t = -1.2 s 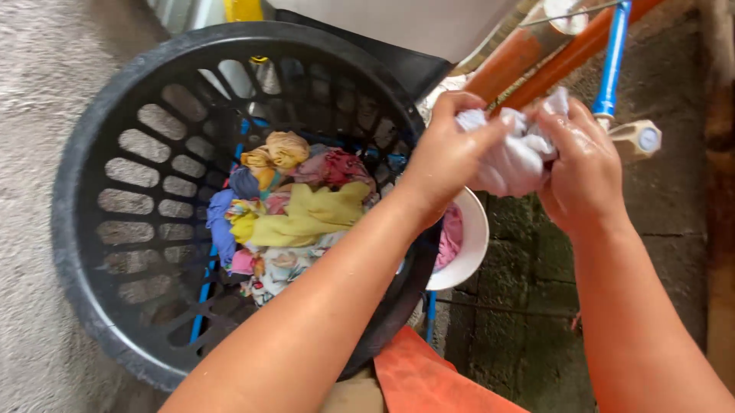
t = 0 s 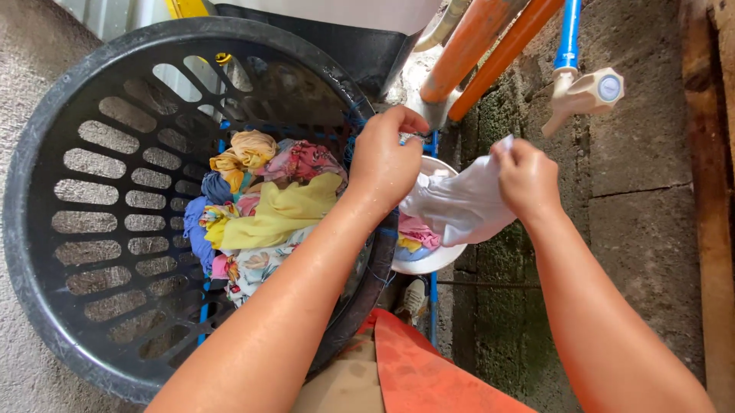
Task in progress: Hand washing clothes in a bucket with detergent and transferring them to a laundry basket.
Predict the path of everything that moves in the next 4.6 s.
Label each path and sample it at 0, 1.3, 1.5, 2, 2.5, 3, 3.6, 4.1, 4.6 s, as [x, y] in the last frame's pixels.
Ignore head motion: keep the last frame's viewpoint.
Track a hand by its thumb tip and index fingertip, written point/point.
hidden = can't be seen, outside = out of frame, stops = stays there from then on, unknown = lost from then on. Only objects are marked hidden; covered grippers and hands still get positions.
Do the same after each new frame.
white cloth: [462, 203] hidden hidden hidden hidden [433, 209] [433, 209] hidden hidden
periwinkle blue cloth: [197, 232] [196, 216] [197, 216] [196, 212] [190, 237] [413, 166] [499, 217] [492, 218] [486, 210]
left hand: [413, 140]/[419, 126] [212, 227]/[178, 243] [208, 231]/[193, 239] [164, 203]/[169, 201] [211, 168]/[246, 173] [369, 86]/[397, 99] [468, 203]/[456, 198] [462, 225]/[455, 203] [434, 215]/[419, 208]
right hand: [506, 137]/[504, 141] [224, 230]/[230, 220] [221, 205]/[229, 204] [195, 141]/[205, 157] [148, 255]/[152, 247] [462, 137]/[452, 125] [530, 181]/[516, 191] [526, 223]/[498, 198] [528, 197]/[529, 190]

